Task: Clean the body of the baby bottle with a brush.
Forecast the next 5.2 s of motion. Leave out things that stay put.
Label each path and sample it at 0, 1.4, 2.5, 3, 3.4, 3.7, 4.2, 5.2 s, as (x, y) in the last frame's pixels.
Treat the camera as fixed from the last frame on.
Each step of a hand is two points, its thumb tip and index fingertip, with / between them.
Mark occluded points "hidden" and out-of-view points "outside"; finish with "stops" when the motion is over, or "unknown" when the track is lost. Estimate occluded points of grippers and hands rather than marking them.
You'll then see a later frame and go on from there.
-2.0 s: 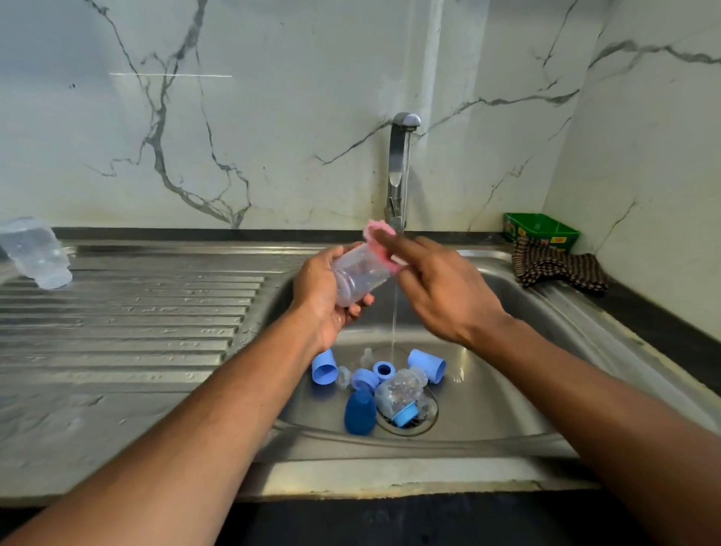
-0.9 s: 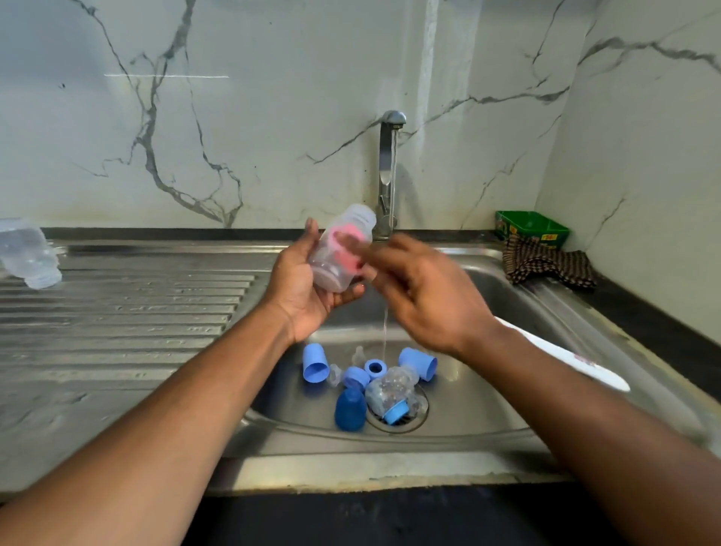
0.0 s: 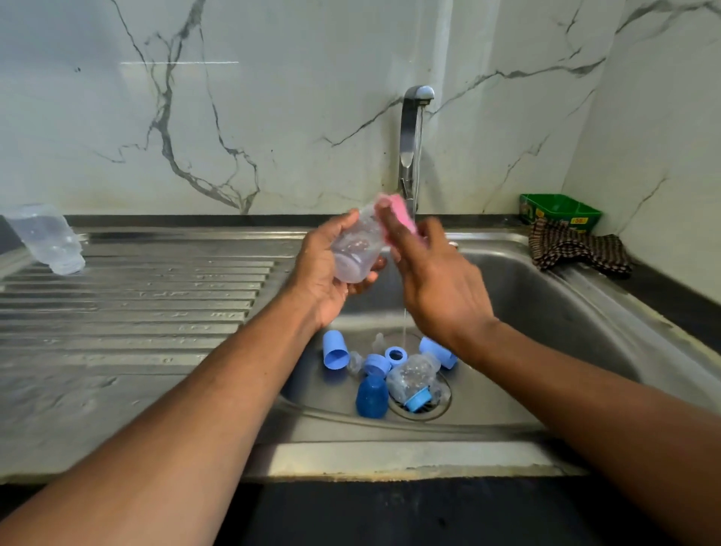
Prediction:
clear baby bottle: (360, 244) (358, 254) (346, 219) (353, 247) (353, 246) (353, 254) (363, 239) (360, 244)
pink sponge brush with white handle: (400, 217) (352, 250) (341, 265) (382, 207) (383, 210) (362, 220) (346, 246) (361, 244)
left hand: (357, 214)/(373, 229) (352, 224)/(377, 236) (336, 198)/(361, 214) (354, 216)/(375, 235) (357, 217)/(374, 236) (351, 218)/(377, 236) (345, 231)/(368, 241) (360, 221)/(383, 232)
right hand: (395, 249)/(382, 197) (377, 267)/(349, 221) (356, 276)/(323, 248) (394, 224)/(385, 178) (389, 231)/(381, 182) (383, 235)/(367, 189) (356, 279)/(325, 233) (368, 270)/(356, 235)

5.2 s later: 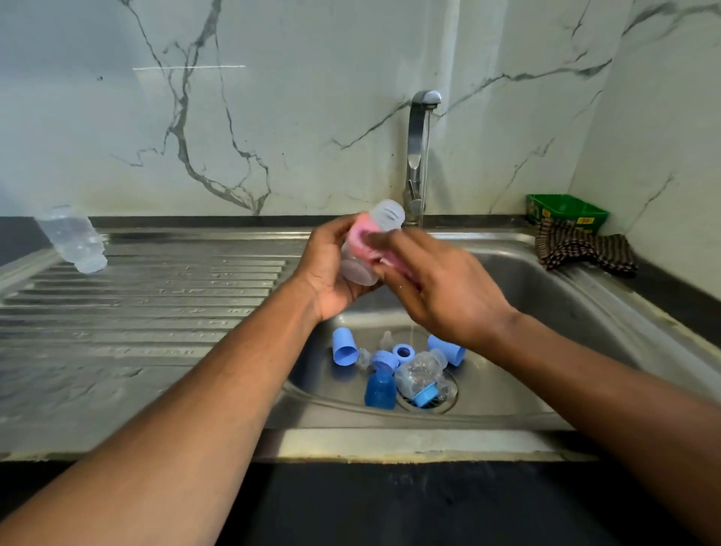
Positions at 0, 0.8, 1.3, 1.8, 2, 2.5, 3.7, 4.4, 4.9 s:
clear baby bottle: (370, 243) (372, 236) (373, 251) (387, 252) (358, 253) (353, 264) (360, 259) (357, 249) (365, 267)
pink sponge brush with white handle: (372, 243) (359, 239) (398, 206) (411, 206) (359, 239) (365, 227) (372, 218) (382, 216) (375, 229)
left hand: (370, 221)/(392, 232) (368, 215)/(385, 224) (366, 226)/(392, 238) (379, 227)/(396, 241) (362, 220)/(379, 237) (358, 233)/(379, 238) (370, 226)/(388, 236) (356, 210)/(381, 220) (380, 203)/(407, 235)
right hand: (378, 267)/(366, 235) (381, 259)/(359, 223) (404, 222)/(394, 182) (422, 223)/(413, 185) (374, 267)/(355, 227) (378, 246)/(359, 213) (393, 231)/(376, 198) (391, 238)/(373, 195) (384, 266)/(359, 224)

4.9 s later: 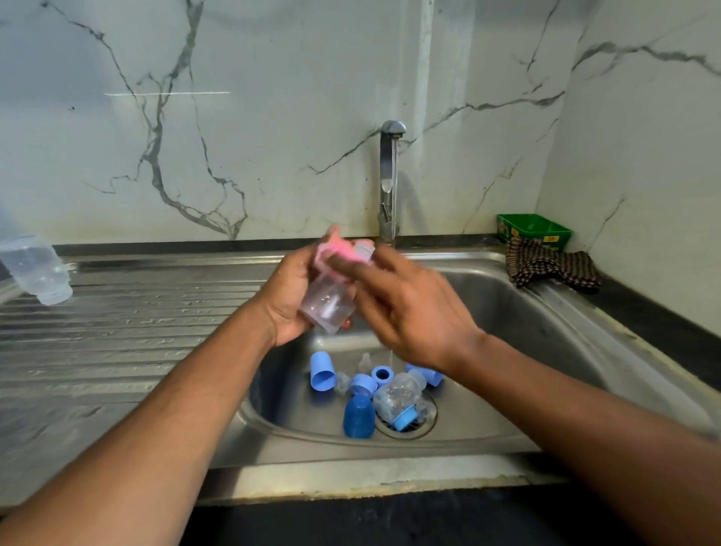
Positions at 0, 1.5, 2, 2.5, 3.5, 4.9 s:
clear baby bottle: (333, 293) (324, 251) (377, 275) (366, 275) (359, 260) (367, 269)
pink sponge brush with white handle: (340, 256) (390, 218) (421, 275) (387, 241) (396, 238) (398, 225)
left hand: (346, 230)/(375, 259) (341, 228)/(314, 234) (398, 289)/(374, 255) (374, 253)/(369, 254) (367, 240)/(364, 255) (370, 244)/(379, 259)
right hand: (350, 291)/(325, 251) (384, 228)/(386, 192) (421, 253)/(401, 258) (391, 252)/(385, 216) (396, 248)/(387, 217) (401, 238)/(396, 199)

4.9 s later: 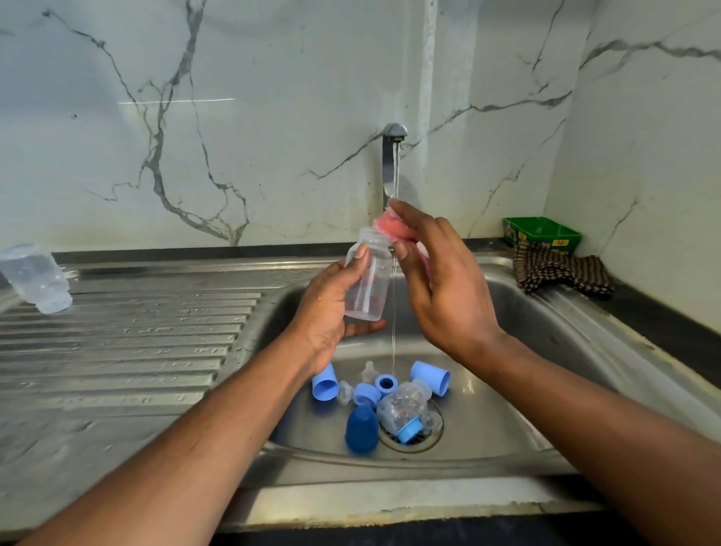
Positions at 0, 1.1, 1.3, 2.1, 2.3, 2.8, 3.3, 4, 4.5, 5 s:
clear baby bottle: (368, 276) (363, 280) (368, 288) (370, 280) (377, 285) (377, 271) (359, 291) (397, 268) (389, 262) (414, 289)
pink sponge brush with white handle: (400, 231) (425, 279) (433, 287) (409, 253) (418, 237) (439, 273) (402, 284) (435, 266) (436, 267) (444, 265)
left hand: (371, 250)/(381, 266) (390, 301)/(370, 266) (390, 328)/(375, 270) (373, 252)/(388, 273) (381, 259)/(395, 275) (399, 284)/(394, 245) (383, 312)/(365, 269) (382, 252)/(402, 271) (384, 257)/(407, 272) (422, 282)/(409, 269)
right hand: (403, 244)/(398, 203) (414, 265)/(401, 260) (424, 269)/(407, 267) (403, 259)/(397, 233) (413, 243)/(411, 222) (430, 249)/(415, 244) (393, 284)/(383, 278) (430, 265)/(432, 259) (432, 265)/(435, 257) (440, 261)/(441, 257)

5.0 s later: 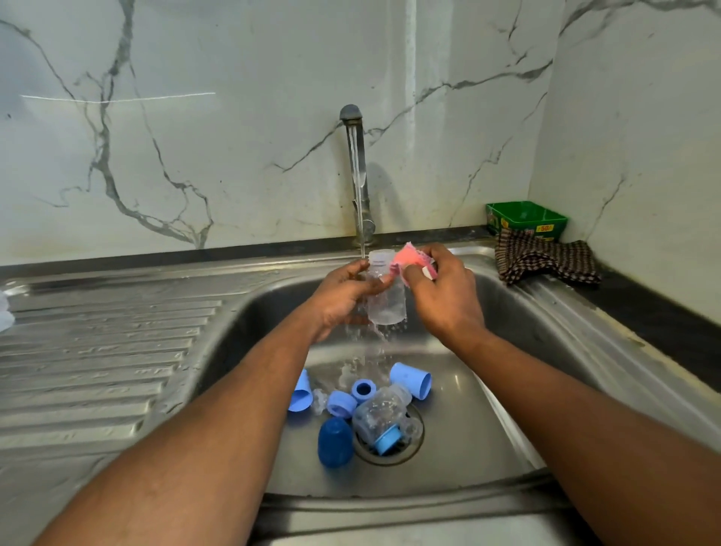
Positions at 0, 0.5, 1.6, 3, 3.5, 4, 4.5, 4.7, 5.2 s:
clear baby bottle: (385, 288) (367, 262) (335, 295) (65, 281) (71, 287) (61, 273) stops
pink sponge brush with white handle: (413, 261) (410, 264) (383, 276) (66, 339) (67, 336) (162, 315) (430, 333) (420, 348) (423, 331)
clear baby bottle: (381, 413) (381, 413) (381, 413) (381, 413) (381, 413) (381, 413) (381, 413) (382, 410) (381, 361)
left hand: (392, 280)/(381, 266) (388, 256)/(362, 238) (324, 325)/(328, 321) (52, 260)/(48, 226) (96, 260)/(59, 229) (167, 282)/(175, 248) (385, 414)/(368, 385) (389, 424)/(374, 385) (410, 357)/(385, 352)
right hand: (408, 257)/(410, 252) (404, 260)/(408, 253) (372, 284)/(380, 270) (74, 348)/(71, 333) (73, 345)/(67, 334) (186, 322)/(157, 306) (456, 351)/(426, 332) (443, 362)/(415, 344) (440, 348)/(420, 326)

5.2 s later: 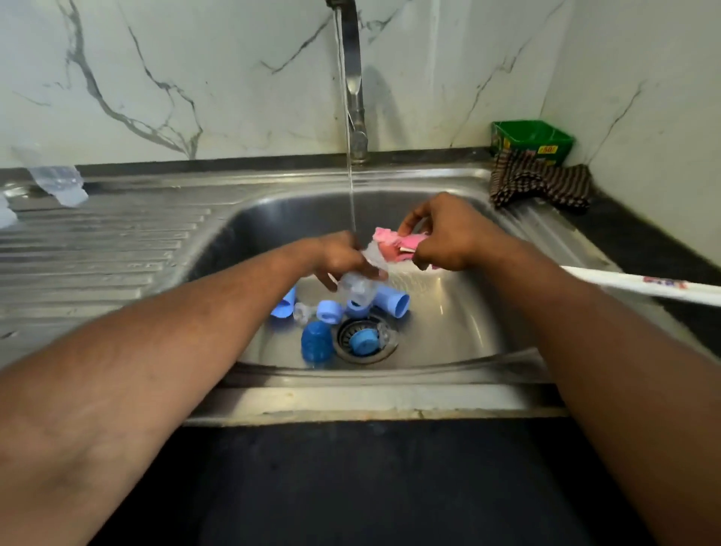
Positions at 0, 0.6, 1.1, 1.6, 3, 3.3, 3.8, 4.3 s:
pink sponge brush with white handle: (401, 245) (370, 127) (317, 65) (395, 153) (393, 174) (395, 172) (377, 172) (281, 183)
clear baby bottle: (363, 276) (360, 202) (340, 170) (354, 157) (348, 196) (354, 198) (341, 260) (242, 239)
left hand: (389, 273)/(368, 268) (353, 174)/(341, 185) (311, 161)/(358, 180) (327, 149)/(363, 174) (368, 174)/(343, 163) (371, 180)/(349, 172) (364, 276)/(364, 244) (271, 276)/(293, 267)
right hand: (416, 263)/(399, 241) (373, 149)/(365, 97) (335, 106)/(326, 48) (393, 176)/(390, 131) (393, 196)/(394, 162) (394, 196)/(395, 162) (379, 196)/(376, 161) (314, 208)/(269, 164)

